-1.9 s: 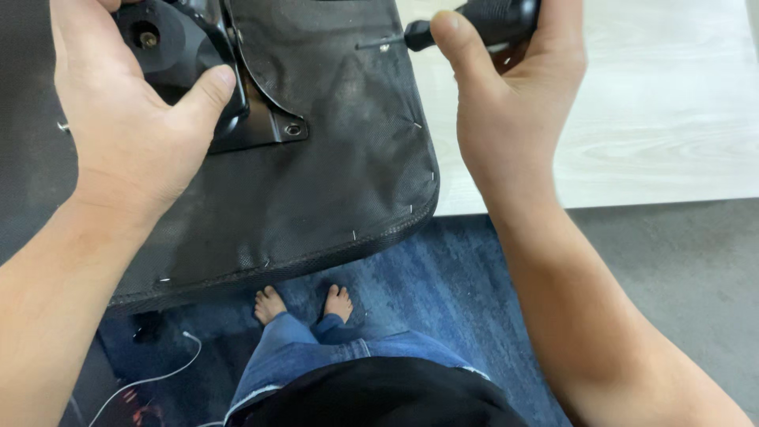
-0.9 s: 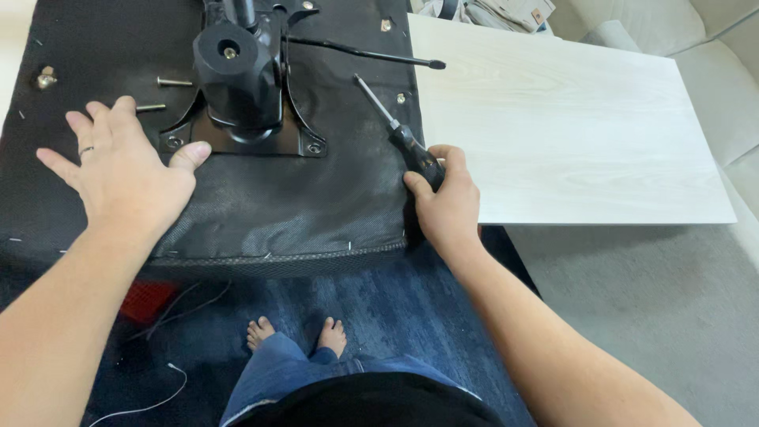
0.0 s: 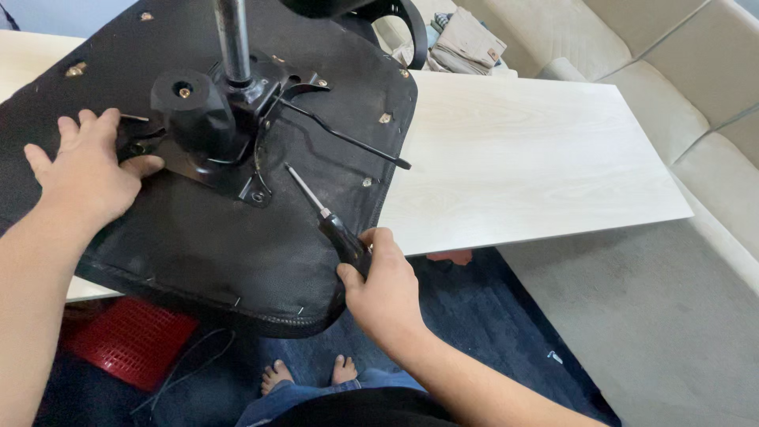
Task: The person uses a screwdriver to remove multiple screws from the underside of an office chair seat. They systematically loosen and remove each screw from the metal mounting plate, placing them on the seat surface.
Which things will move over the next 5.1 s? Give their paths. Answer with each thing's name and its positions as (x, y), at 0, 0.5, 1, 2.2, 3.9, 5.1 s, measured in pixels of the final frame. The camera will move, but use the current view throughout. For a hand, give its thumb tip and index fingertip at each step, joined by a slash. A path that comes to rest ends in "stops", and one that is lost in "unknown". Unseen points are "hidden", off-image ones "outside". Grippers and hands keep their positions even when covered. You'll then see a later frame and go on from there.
black-handled screwdriver: (336, 229) (351, 190) (360, 169) (357, 166) (348, 124) (340, 137)
black office chair seat: (219, 142) (202, 149) (221, 167) (234, 173) (243, 184) (217, 137)
left hand: (155, 164)/(110, 117) (136, 170)/(102, 154) (123, 249)/(26, 285) (110, 212)/(51, 221) (158, 197)/(73, 175) (281, 146)/(295, 162)
right hand: (344, 268)/(367, 243) (364, 223)/(381, 195) (371, 200)/(379, 174) (369, 201)/(376, 182) (367, 150)/(368, 127) (364, 165)/(363, 139)

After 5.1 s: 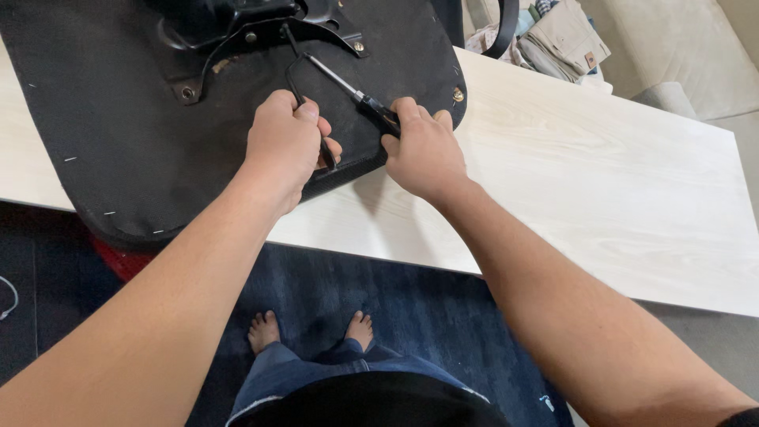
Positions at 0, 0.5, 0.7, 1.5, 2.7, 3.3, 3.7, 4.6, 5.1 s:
black-handled screwdriver: (372, 108) (377, 130) (380, 145) (388, 139) (348, 96) (336, 103) (347, 108) (352, 107) (356, 111)
black office chair seat: (237, 71) (253, 75) (265, 79) (282, 73) stops
left hand: (308, 101)/(319, 121) (311, 115)/(318, 135) (315, 123)/(318, 144) (311, 161)/(319, 147) (321, 166)/(317, 159) (322, 173)/(314, 169) (324, 178)/(318, 167) stops
right hand: (389, 143)/(396, 116) (392, 167)/(400, 142) (399, 174)/(403, 146) (398, 162)/(408, 115) (336, 64)/(351, 2) (322, 73)/(325, 34) (335, 70)/(354, 40) (348, 72)/(361, 44) (361, 89)/(354, 61)

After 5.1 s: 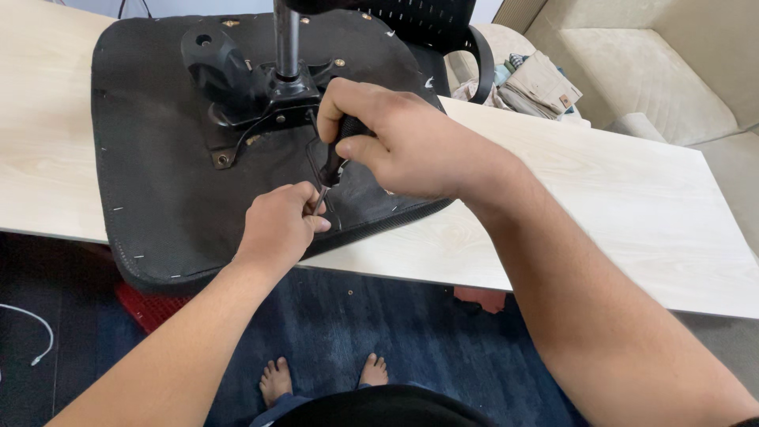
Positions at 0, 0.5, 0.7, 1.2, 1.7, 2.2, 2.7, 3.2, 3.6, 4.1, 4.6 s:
black-handled screwdriver: (334, 164) (331, 166) (333, 164) (331, 166) (336, 162) (335, 157) (333, 163) (326, 151) (328, 153) (329, 148) (330, 143)
left hand: (325, 223)/(317, 215) (326, 222)/(316, 213) (325, 222)/(316, 213) (327, 224)/(318, 215) (320, 215)/(319, 211) (316, 213)/(319, 213) (317, 212)/(317, 210) (317, 205)/(318, 205) (321, 201)/(313, 201) (337, 180)/(326, 159) (350, 172)/(324, 161)
right hand: (337, 146)/(329, 126) (341, 139)/(333, 119) (331, 134)/(327, 120) (319, 134)/(328, 134) (321, 129)/(317, 109) (328, 128)/(334, 87) (331, 136)/(333, 99) (337, 121)/(331, 87) (342, 121)/(328, 102) (347, 107)/(337, 73) (343, 104)/(327, 79)

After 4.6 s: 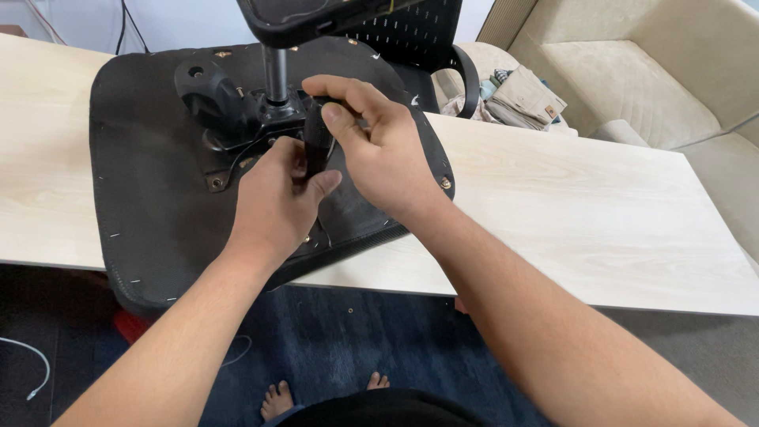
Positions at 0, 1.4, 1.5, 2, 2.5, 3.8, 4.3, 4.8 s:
black-handled screwdriver: (317, 152) (321, 147) (320, 148) (324, 147) (327, 153) (327, 149) (333, 154) (343, 177)
left hand: (339, 179)/(314, 170) (342, 185)/(320, 165) (346, 184)/(318, 165) (341, 177)/(317, 165) (346, 188)/(319, 176) (338, 177)/(325, 168) (356, 187)/(323, 170) (356, 203)/(345, 181)
right hand: (325, 114)/(310, 92) (323, 110)/(321, 78) (319, 113)/(321, 84) (323, 110)/(323, 81) (326, 110)/(328, 85) (337, 110)/(329, 84) (351, 110)/(324, 98) (368, 125)/(354, 140)

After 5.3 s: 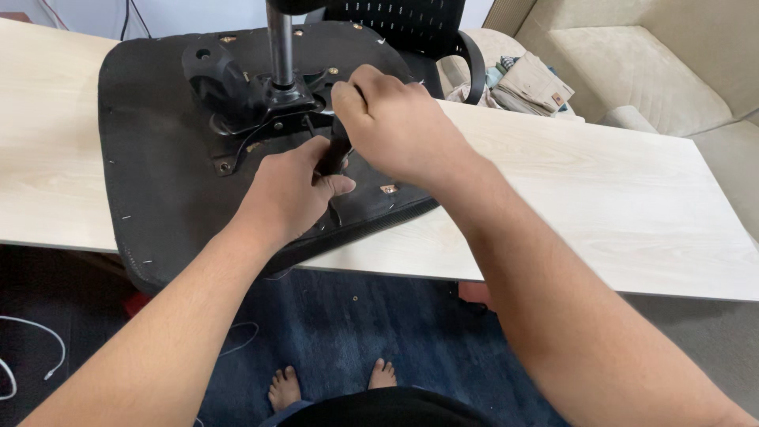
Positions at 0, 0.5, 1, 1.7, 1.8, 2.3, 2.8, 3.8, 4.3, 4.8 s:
left hand: (352, 185)/(335, 172) (354, 184)/(339, 178) (352, 181)/(342, 175) (349, 179)/(340, 166) (348, 179)/(338, 166) (345, 182)/(342, 167) (348, 190)/(344, 177) (348, 194)/(340, 186) stops
right hand: (352, 116)/(354, 101) (335, 112)/(357, 117) (329, 125)/(348, 124) (323, 120)/(346, 118) (332, 125)/(340, 114) (334, 124)/(340, 112) (326, 141)/(329, 122) (335, 149)/(331, 130) stops

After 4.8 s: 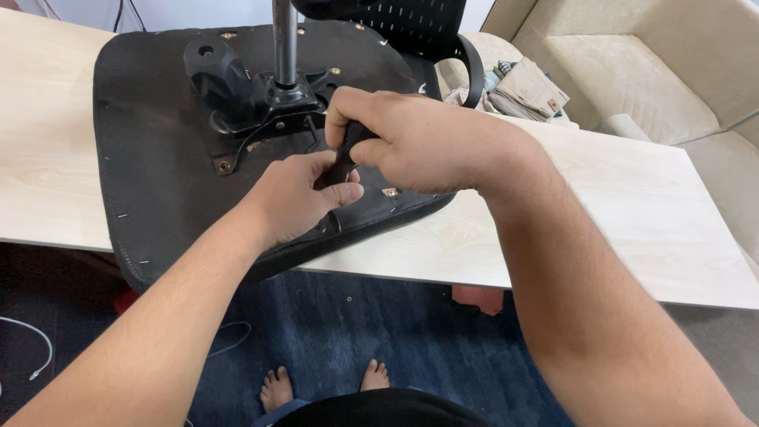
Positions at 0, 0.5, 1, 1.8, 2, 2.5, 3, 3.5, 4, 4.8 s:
black-handled screwdriver: (342, 164) (345, 161) (340, 161) (342, 158) (342, 158) (341, 163) (337, 160) (333, 155) (334, 158) (339, 143)
small metal screw: hidden (314, 225) (316, 221) hidden hidden hidden hidden hidden hidden (330, 229)
left hand: (361, 190)/(352, 186) (359, 186)/(356, 176) (359, 186)/(351, 182) (355, 179)/(349, 177) (356, 181)/(348, 179) (361, 183)/(350, 184) (359, 178)/(348, 162) (358, 181)/(342, 159) (357, 175)/(340, 149) (361, 173)/(336, 167)
right hand: (348, 147)/(342, 128) (352, 145)/(352, 123) (337, 136)/(343, 117) (338, 116)/(338, 120) (339, 117)/(353, 124) (340, 126)/(347, 115) (336, 131)/(343, 114) (336, 133)/(337, 103) (336, 127)/(353, 79) (326, 108)/(334, 63)

